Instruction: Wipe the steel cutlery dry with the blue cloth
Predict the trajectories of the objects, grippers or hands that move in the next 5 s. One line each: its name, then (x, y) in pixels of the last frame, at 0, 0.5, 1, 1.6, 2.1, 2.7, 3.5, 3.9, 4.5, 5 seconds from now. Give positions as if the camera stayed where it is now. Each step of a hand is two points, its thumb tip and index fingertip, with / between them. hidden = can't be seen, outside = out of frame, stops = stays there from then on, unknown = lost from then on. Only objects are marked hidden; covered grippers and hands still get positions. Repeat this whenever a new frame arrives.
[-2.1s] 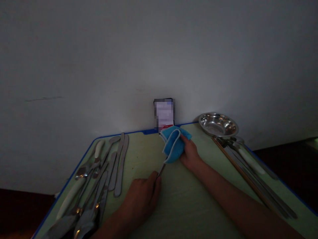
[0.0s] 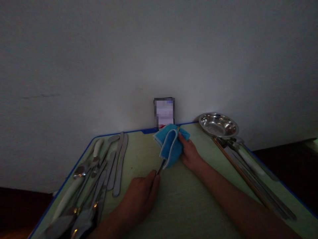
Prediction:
blue cloth: (171, 143) (168, 148) (172, 144) (170, 149) (170, 150) (175, 164) stops
steel table knife: (163, 162) (161, 164) (163, 163) (161, 163) (144, 145) (189, 163) (230, 179) (234, 178) (243, 178) (242, 180)
left hand: (159, 178)/(159, 186) (158, 174)/(158, 187) (159, 176)/(159, 186) (158, 174)/(158, 187) (142, 161)/(143, 178) (187, 197)/(187, 214) (217, 181)/(217, 174) (243, 184)/(224, 152) (251, 182)/(235, 151) (243, 177)/(227, 152)
right hand: (178, 132)/(175, 133) (175, 136)/(170, 138) (178, 134)/(175, 135) (174, 137)/(171, 141) (172, 138)/(169, 140) (193, 154)/(190, 166) (217, 162)/(224, 168) (264, 150)/(256, 143) (251, 155)/(242, 144) (243, 147)/(237, 137)

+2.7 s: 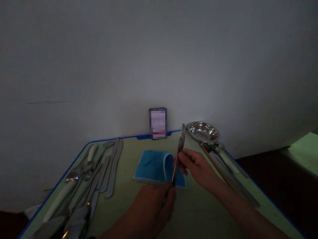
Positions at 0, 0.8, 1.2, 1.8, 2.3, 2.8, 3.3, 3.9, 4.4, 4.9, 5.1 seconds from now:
steel table knife: (177, 161) (212, 178) (216, 177) (222, 177) (221, 178) (223, 182) (215, 173) stops
steel table knife: (114, 167) (114, 167) (114, 167) (114, 167) (114, 167) (114, 167) (114, 167) (115, 168) (116, 168) (124, 175) (125, 174)
bunch of chopsticks and cutlery: (226, 167) (226, 167) (226, 167) (229, 173) (230, 173) (231, 173) (231, 173) (219, 167) stops
left hand: (175, 190)/(175, 206) (201, 180)/(202, 174) (222, 182)/(208, 156) (228, 180)/(217, 155) (223, 176)/(210, 155) (222, 176)/(209, 156) (220, 175)/(214, 157) (115, 183)/(116, 169) (124, 188)/(123, 173) (129, 191)/(127, 171) (125, 189)/(128, 173)
right hand: (179, 153)/(177, 164) (202, 164)/(208, 169) (238, 153)/(233, 148) (230, 158)/(223, 149) (222, 151)/(219, 143) (220, 150)/(215, 145) (223, 149)/(219, 147) (147, 179)/(148, 163) (150, 178)/(152, 161) stops

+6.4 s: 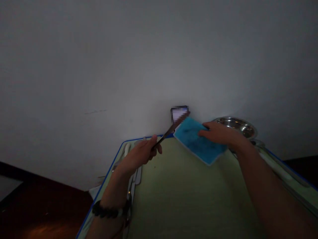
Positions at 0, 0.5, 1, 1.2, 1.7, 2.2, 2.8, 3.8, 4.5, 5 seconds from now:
blue cloth: (200, 141) (180, 136) (199, 125) (186, 126) (177, 158) (190, 144) (190, 138) (175, 136) (186, 155) (185, 162)
steel table knife: (164, 136) (169, 134) (159, 137) (163, 138) (165, 149) (165, 146) (164, 147) (174, 146) (185, 173) (183, 166)
left hand: (159, 136)/(160, 153) (167, 145)/(166, 154) (154, 145)/(157, 151) (160, 146)/(160, 157) (166, 152)/(166, 161) (157, 150)/(159, 157) (160, 158)/(155, 165) (174, 160)/(176, 164) (187, 177)/(190, 184) (184, 176)/(186, 185)
right hand: (198, 133)/(198, 134) (181, 125)/(180, 124) (196, 115)/(195, 118) (186, 122)/(187, 121) (176, 150)/(170, 140) (190, 138)/(184, 134) (189, 125)/(186, 116) (185, 131)/(184, 128) (196, 141)/(193, 150) (193, 143)/(186, 143)

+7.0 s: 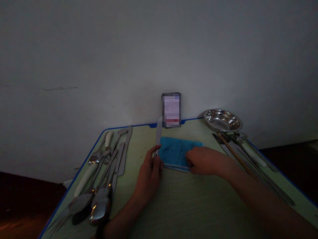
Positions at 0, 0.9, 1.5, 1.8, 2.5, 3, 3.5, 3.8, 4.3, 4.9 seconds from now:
blue cloth: (179, 154) (177, 157) (178, 156) (181, 158) (169, 148) (166, 150) (165, 147) (165, 145) (168, 145) (169, 148)
steel table knife: (157, 147) (154, 148) (155, 148) (158, 148) (165, 149) (171, 148) (168, 151) (166, 151) (168, 148) (166, 151)
left hand: (161, 156)/(161, 147) (157, 155)/(158, 146) (158, 155)/(159, 147) (160, 157)/(162, 148) (167, 164)/(172, 168) (171, 168)/(175, 167) (166, 161)/(166, 156) (166, 160)/(168, 154) (166, 163)/(169, 156) (166, 160)/(169, 158)
right hand: (194, 168)/(193, 168) (188, 171)/(186, 171) (179, 177)/(183, 176) (187, 153)/(188, 145) (180, 135)/(177, 138) (174, 143)/(171, 144) unknown

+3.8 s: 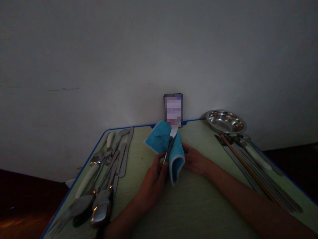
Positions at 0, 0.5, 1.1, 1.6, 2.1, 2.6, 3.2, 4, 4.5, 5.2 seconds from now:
blue cloth: (167, 147) (170, 146) (171, 149) (180, 156) (184, 157) (184, 157) (176, 157) (178, 158) (181, 161) (175, 158)
steel table knife: (168, 152) (170, 149) (167, 152) (156, 147) (159, 149) (159, 150) (151, 147) (152, 147) (154, 147) (167, 152)
left hand: (168, 162)/(170, 155) (167, 164)/(170, 158) (168, 162)/(170, 159) (160, 155)/(162, 150) (163, 156)/(164, 153) (162, 157)/(164, 153) (156, 154)/(158, 149) (157, 154)/(159, 150) (158, 156)/(160, 151) (168, 164)/(171, 164)
right hand: (175, 158)/(169, 145) (179, 137)/(174, 140) (177, 139)/(173, 140) (181, 133)/(170, 144) (200, 166)/(194, 156) (198, 155)/(196, 155) (188, 175)/(184, 170) (194, 180)/(183, 173) (189, 158)/(189, 150) (182, 139)/(180, 143)

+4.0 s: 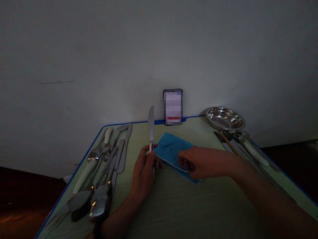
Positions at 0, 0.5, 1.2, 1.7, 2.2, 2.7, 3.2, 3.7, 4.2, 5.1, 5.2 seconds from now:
blue cloth: (177, 154) (180, 158) (174, 154) (172, 152) (175, 147) (178, 151) (173, 151) (174, 149) (175, 154) (166, 155) (165, 156)
steel table knife: (151, 143) (153, 143) (166, 148) (169, 148) (159, 146) (159, 146) (158, 146) (158, 147) (166, 153) (171, 149) (172, 149)
left hand: (156, 151)/(158, 146) (157, 152)/(159, 148) (167, 160)/(170, 160) (168, 161)/(171, 159) (161, 153)/(164, 153) (161, 154)/(163, 153) unknown
right hand: (193, 176)/(182, 170) (188, 155)/(188, 146) (182, 135)/(179, 139) (176, 142)/(168, 144) (189, 154)/(188, 149) (192, 150)/(188, 150) (185, 160)/(180, 160) (180, 174)/(179, 168) (183, 150)/(185, 147) (171, 148)/(169, 146) (172, 145)/(170, 146)

